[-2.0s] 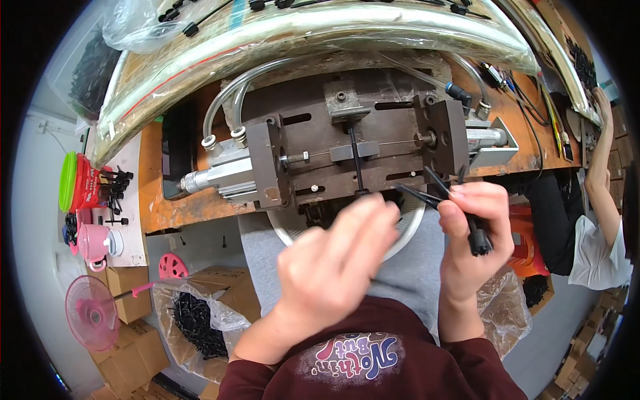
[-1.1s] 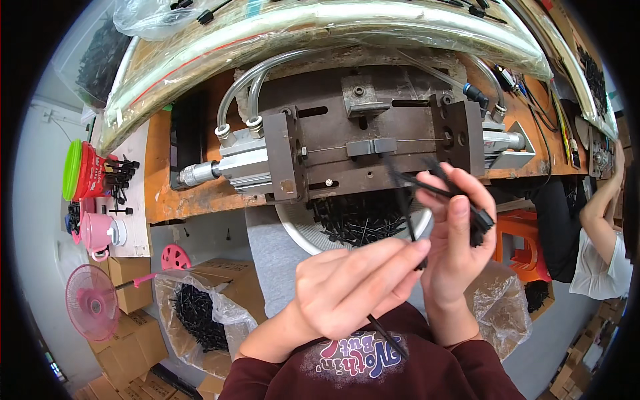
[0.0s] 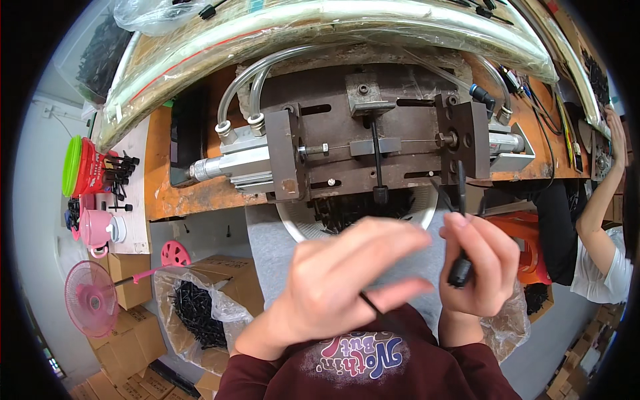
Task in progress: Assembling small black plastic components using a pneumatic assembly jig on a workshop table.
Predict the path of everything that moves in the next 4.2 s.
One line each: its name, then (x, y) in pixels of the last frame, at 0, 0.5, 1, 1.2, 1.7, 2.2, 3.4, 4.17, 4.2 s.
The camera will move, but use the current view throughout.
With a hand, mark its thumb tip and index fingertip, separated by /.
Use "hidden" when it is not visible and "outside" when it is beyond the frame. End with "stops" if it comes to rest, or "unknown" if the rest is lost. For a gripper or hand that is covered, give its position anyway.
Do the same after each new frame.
black capped plastic wand: (370, 303) (344, 315) (400, 251) (407, 246) (359, 331) (403, 248) (334, 238) (361, 271) (363, 272)
bunch of black plastic wands: (461, 235) (449, 227) (478, 231) (480, 231) (441, 209) (498, 198) (379, 136) hidden hidden
black capped plastic wand: hidden (402, 199) (377, 142) (376, 140) (379, 163) hidden hidden hidden hidden
black capped plastic wand: hidden hidden hidden hidden (421, 214) (378, 143) hidden hidden hidden
left hand: (416, 272)/(419, 228) (390, 264)/(399, 233) (370, 213)/(378, 190) (374, 213)/(379, 190) (412, 281)/(421, 251) (375, 215)/(381, 194) (333, 238)/(370, 238) (364, 276)/(385, 274) (365, 281)/(386, 281)
right hand: (446, 236)/(456, 219) (443, 223)/(444, 201) (457, 224)/(474, 217) (465, 224)/(481, 215) (414, 227)/(422, 202) (488, 257)/(517, 174) (392, 207)/(391, 192) (377, 221)/(368, 222) (387, 213)/(373, 215)

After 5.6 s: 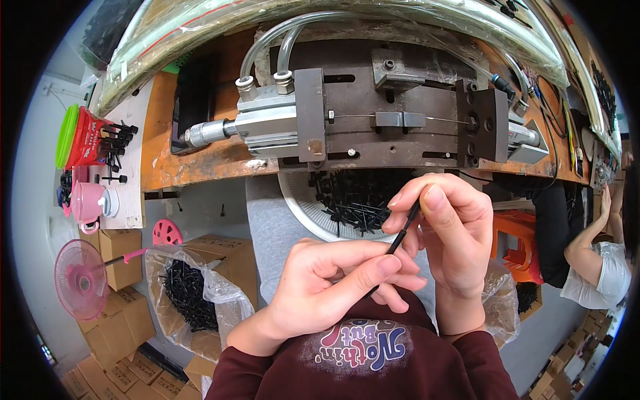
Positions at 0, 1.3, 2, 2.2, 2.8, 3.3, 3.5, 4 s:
black capped plastic wand: (391, 250) (386, 254) (384, 263) (385, 262) (385, 270) (387, 269) (388, 268) (386, 263)
left hand: (391, 259)/(405, 272) (378, 259)/(395, 287) (380, 268)/(393, 290) (380, 269)/(392, 289) (382, 272)/(389, 299) unknown
right hand: (426, 190)/(392, 198) (415, 194)/(387, 203) (423, 196)/(387, 207) (426, 197)/(388, 205) (442, 187)/(399, 199) (440, 189)/(395, 200) (438, 189)/(394, 201) (424, 197)/(386, 206)

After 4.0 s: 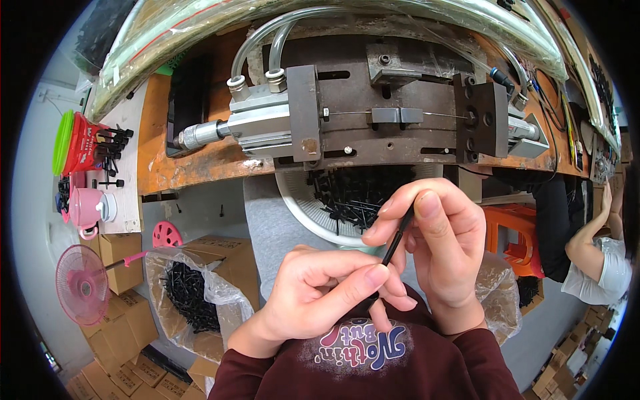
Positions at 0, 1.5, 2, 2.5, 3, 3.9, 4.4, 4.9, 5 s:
black capped plastic wand: (385, 263) (191, 254) (136, 133) (151, 148) stops
bunch of black plastic wands: hidden hidden outside outside outside (544, 155) (492, 186) (481, 186) (477, 186)
black capped plastic wand: hidden hidden hidden hidden hidden (402, 124) (400, 108) (403, 127) (403, 127)
black capped plastic wand: hidden hidden hidden hidden hidden hidden (480, 187) (469, 188) (460, 181)
left hand: (378, 271)/(398, 289) (196, 250)/(175, 239) (141, 136)/(138, 133) (125, 147)/(98, 142) (234, 212)/(170, 176) (400, 202)/(403, 176) (398, 180)/(402, 159) (421, 233)/(429, 196) (429, 254)/(448, 225)

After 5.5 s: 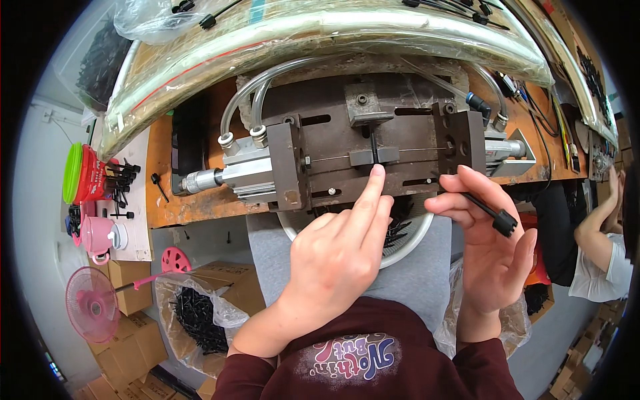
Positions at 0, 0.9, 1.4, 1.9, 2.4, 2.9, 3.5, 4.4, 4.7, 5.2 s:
bunch of black plastic wands: (485, 209) (396, 179) (381, 149) hidden hidden hidden hidden hidden hidden hidden
black capped plastic wand: (222, 12) (222, 12) (222, 12) outside (390, 168) (367, 156) (376, 146) hidden hidden hidden
bunch of black plastic wands: (445, 8) (445, 8) (445, 8) (445, 8) (393, 2) outside outside (492, 192) (479, 216) (478, 234)
left hand: (378, 224)/(381, 201) (366, 270)/(374, 252) (297, 124)/(291, 81) (226, 23)/(223, 10) (385, 256)/(391, 225) (378, 231)/(376, 209) (385, 215)/(382, 197) (382, 235)/(382, 213) (384, 217)/(383, 197) (386, 213)/(382, 201)
right hand: (548, 231)/(460, 169) (403, 234)/(406, 218) (397, 218)/(391, 199) (464, 99)/(475, 82) (435, 9)/outside (419, 6)/outside outside (478, 177)/(475, 152) (453, 206)/(469, 189) (468, 216)/(471, 200)

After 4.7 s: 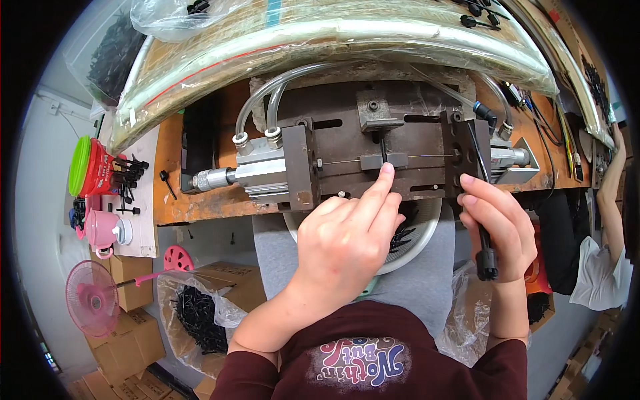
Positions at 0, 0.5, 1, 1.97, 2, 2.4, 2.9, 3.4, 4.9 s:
bunch of black plastic wands: (483, 220) (482, 237) (457, 226) (482, 222) (480, 222) (499, 197) (466, 211) (413, 192) hidden
black capped plastic wand: (384, 158) (384, 161) (362, 277) (397, 275) (378, 290) (397, 267) (408, 236) (351, 275) (364, 248)
black capped plastic wand: hidden hidden (427, 239) (386, 172) (386, 172) hidden hidden hidden hidden
black capped plastic wand: hidden hidden hidden (463, 241) (457, 241) (385, 166) (385, 153) (382, 235) hidden
small black brush tip: hidden hidden hidden hidden hidden (419, 268) (429, 232) (371, 272) (387, 184)
left hand: (391, 221)/(390, 201) (392, 217)/(389, 205) (409, 298)/(418, 255) (408, 258)/(413, 217) (415, 275)/(423, 232) (383, 238)/(390, 216) (385, 221)/(386, 200) (384, 271)/(374, 242) (365, 260)/(364, 273)
right hand: (458, 211)/(474, 194) (472, 220)/(475, 205) (433, 246)/(428, 216) (461, 216)/(473, 213) (456, 218)/(467, 213) (464, 215)/(487, 185) (446, 238)/(460, 218) (420, 237)/(421, 220) (386, 192)/(378, 201)

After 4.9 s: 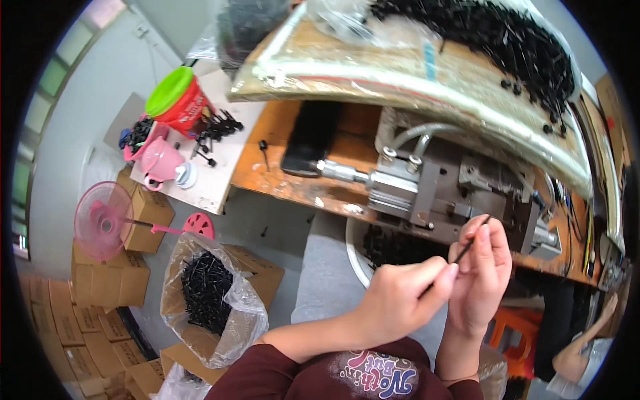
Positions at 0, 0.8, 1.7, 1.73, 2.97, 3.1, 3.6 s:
black capped plastic wand: (264, 153) (264, 153) hidden hidden (262, 148) (263, 150) (430, 301)
small black brush tip: (482, 225) (514, 273) (460, 294) (460, 297) (434, 302) (433, 306) (453, 271)
left hand: (450, 273)/(440, 285) (211, 9)/(213, 7) (320, 11)/(320, 11) (321, 10)/(321, 11) (262, 154)/(253, 136) (259, 155)/(258, 132) (407, 326)/(425, 305)
right hand: (481, 229)/(474, 234) (509, 278)/(507, 267) (456, 295)/(459, 287) (457, 296)/(460, 289) (443, 296)/(441, 291) (444, 299)/(442, 293) (467, 261)/(459, 259)

